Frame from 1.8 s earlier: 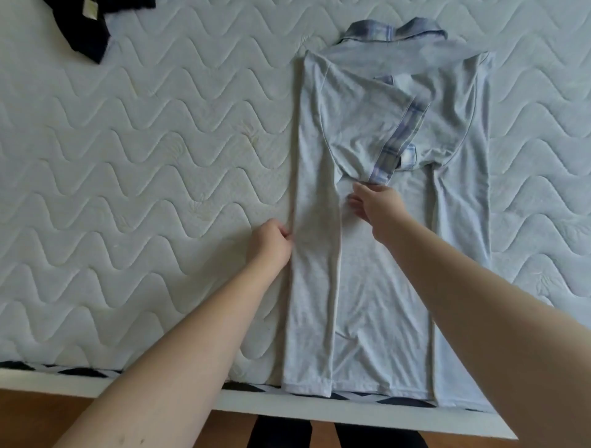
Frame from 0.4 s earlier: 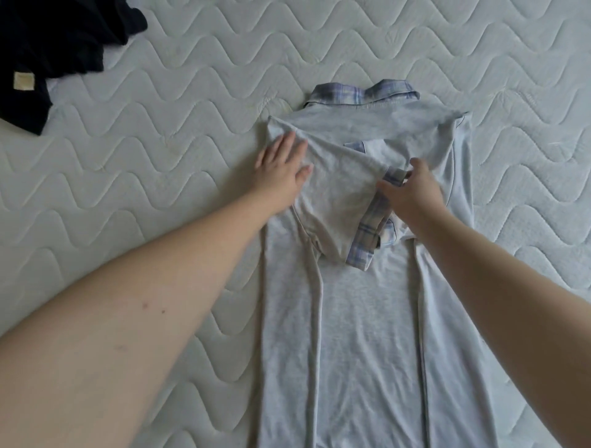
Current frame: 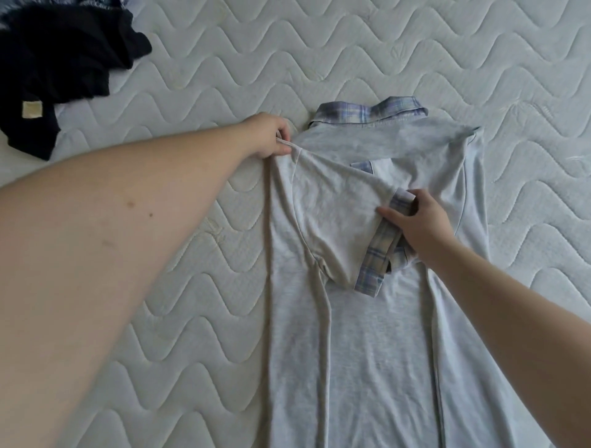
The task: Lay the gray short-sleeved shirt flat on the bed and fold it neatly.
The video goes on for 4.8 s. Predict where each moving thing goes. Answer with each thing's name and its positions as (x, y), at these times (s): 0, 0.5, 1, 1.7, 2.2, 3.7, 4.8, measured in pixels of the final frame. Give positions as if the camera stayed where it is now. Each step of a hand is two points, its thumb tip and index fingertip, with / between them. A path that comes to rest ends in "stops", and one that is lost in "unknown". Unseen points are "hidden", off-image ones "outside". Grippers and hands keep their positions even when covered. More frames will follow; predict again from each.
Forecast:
gray short-sleeved shirt with plaid collar: (379, 286) (380, 283) (381, 291) (380, 293) (381, 286) (376, 288) (370, 276)
left hand: (288, 151)/(283, 142) (289, 143)/(275, 132) (300, 186)/(280, 175) (299, 222)/(292, 189) (286, 177)/(285, 202) (369, 179)/(344, 168) (460, 254)/(462, 231)
right hand: (379, 206)/(398, 195) (396, 193)/(398, 204) (388, 193)/(390, 197) (395, 209)/(405, 227) (318, 268)/(316, 255) (401, 253)/(397, 229) (464, 152)/(458, 139)

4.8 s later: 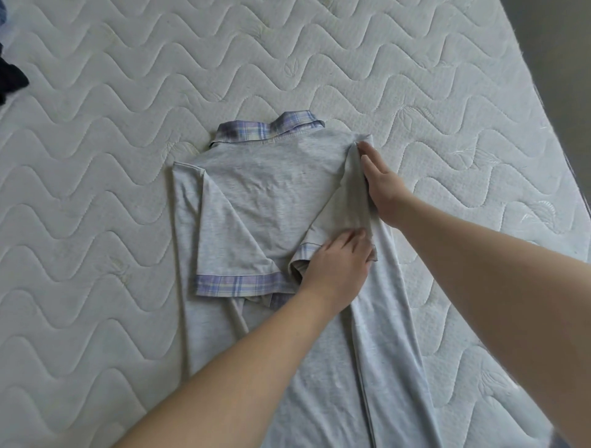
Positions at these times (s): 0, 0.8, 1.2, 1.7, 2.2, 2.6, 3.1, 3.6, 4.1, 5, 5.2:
gray short-sleeved shirt with plaid collar: (291, 291) (292, 291) (292, 290) (290, 277) (292, 284) (292, 284) (289, 267) (290, 272) (298, 291) (297, 324) (299, 324)
left hand: (367, 256)/(368, 233) (334, 275)/(323, 238) (330, 277)/(325, 240) (328, 279)/(324, 240) (328, 279)/(325, 240) (326, 279)/(325, 240) (325, 283)/(325, 242) (326, 282)/(326, 241) (333, 279)/(325, 238) outside/(255, 442) outside
right hand: (359, 159)/(356, 146) (364, 182)/(357, 149) (334, 195)/(340, 162) (335, 176)/(358, 143) (370, 155)/(384, 134) (370, 137)/(353, 139) (366, 145)/(368, 138) (338, 164)/(349, 135) (339, 245)/(347, 214) outside/(376, 431) outside

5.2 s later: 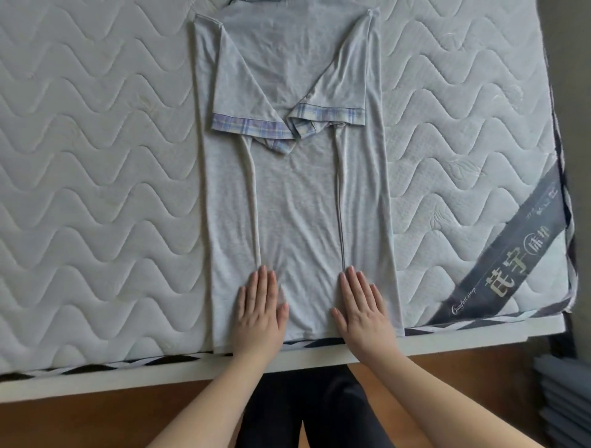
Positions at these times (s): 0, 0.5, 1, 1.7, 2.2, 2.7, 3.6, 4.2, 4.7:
gray short-sleeved shirt with plaid collar: (295, 166) (295, 171) (294, 183) (296, 186) (296, 179) (295, 186) (289, 183) (291, 194) (294, 200)
left hand: (283, 302)/(268, 276) (216, 318)/(199, 314) (226, 334)/(219, 330) (255, 337)/(244, 335) (259, 333)/(255, 331) (212, 306)/(204, 298) (228, 305)/(218, 323) (227, 339)/(207, 326) (229, 354)/(236, 337)
right hand: (337, 307)/(346, 276) (381, 307)/(398, 306) (379, 325)/(385, 324) (374, 325)/(397, 303) (380, 329)/(391, 311) (265, 296)/(270, 278) (252, 305)/(265, 310) (319, 325)/(328, 316) (403, 343)/(376, 321)

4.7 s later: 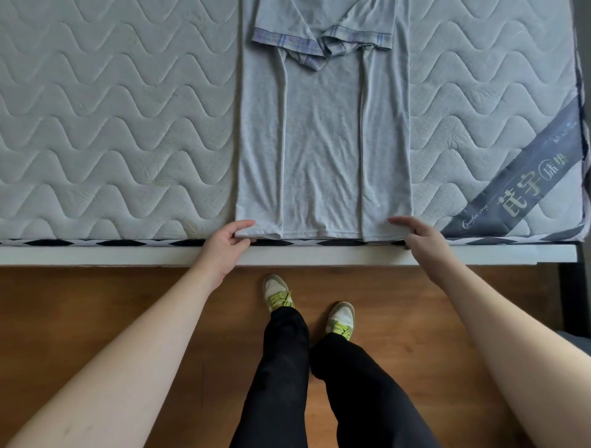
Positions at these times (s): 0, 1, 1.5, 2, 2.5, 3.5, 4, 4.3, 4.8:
gray short-sleeved shirt with plaid collar: (323, 88) (326, 90) (334, 110) (356, 232) (366, 216) (327, 83) (328, 97) (325, 120) (327, 120)
left hand: (248, 242)/(257, 222) (245, 239)/(259, 230) (242, 249)/(254, 246) (243, 373)/(243, 362) (236, 341)/(249, 316) (241, 75)/(256, 79) (263, 41)/(264, 40) (264, 58)/(264, 60) (267, 48)/(267, 50)
right hand: (413, 245)/(388, 223) (388, 231)/(385, 231) (424, 257)/(424, 255) (482, 382)/(490, 378) (512, 357)/(527, 360) (434, 54)/(431, 59) (389, 20)/(389, 34) (375, 39)/(374, 49) (384, 33)/(380, 41)

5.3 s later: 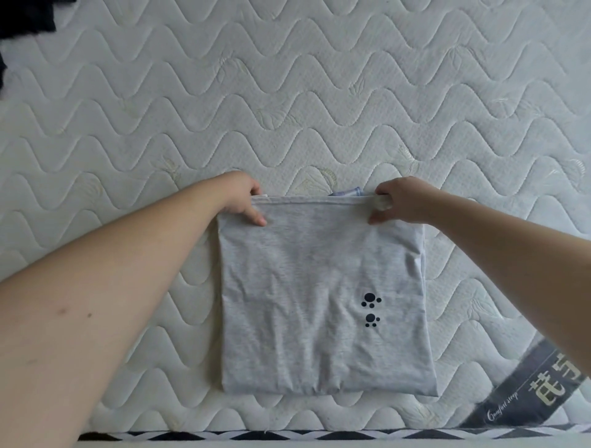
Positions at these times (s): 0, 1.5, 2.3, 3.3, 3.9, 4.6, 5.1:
gray short-sleeved shirt with plaid collar: (325, 296) (362, 81) (325, 216) (325, 210) stops
left hand: (265, 227)/(258, 207) (191, 38)/outside (277, 316)/(265, 276) (295, 287)/(307, 272) (302, 232)/(298, 246) (335, 255)/(333, 233) (359, 245)/(336, 247)
right hand: (367, 223)/(379, 203) (508, 62)/(575, 16) (379, 326)/(383, 287) (350, 283)/(341, 267) (352, 248)/(358, 246) (384, 248)/(386, 263) (368, 293)/(375, 307)

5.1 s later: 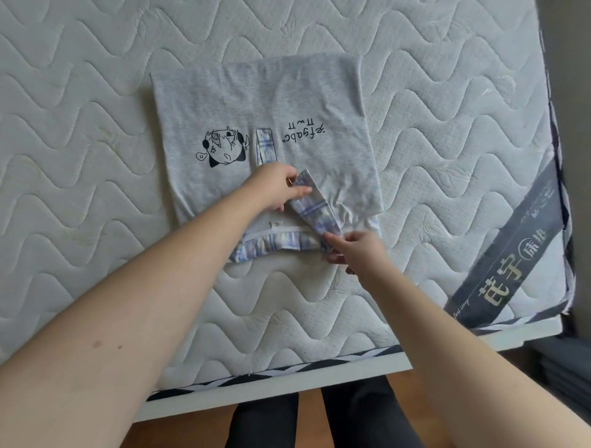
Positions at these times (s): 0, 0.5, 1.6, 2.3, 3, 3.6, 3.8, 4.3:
gray short-sleeved shirt with plaid collar: (270, 155) (272, 155) (271, 159) (271, 158) (271, 157) (275, 174) (281, 183) (272, 221)
left hand: (310, 188)/(288, 193) (291, 181)/(280, 169) (224, 257)/(219, 250) (230, 244)/(225, 262) (197, 218)/(194, 232) (185, 230)/(188, 242) (184, 226)/(186, 230) (165, 209)/(161, 206)
right hand: (325, 232)/(335, 245) (328, 231)/(343, 233) (338, 246)/(348, 226) (334, 232)/(343, 243) (365, 191)/(375, 207) (361, 231)/(374, 246) (358, 251)/(367, 267) (304, 327)/(308, 344)

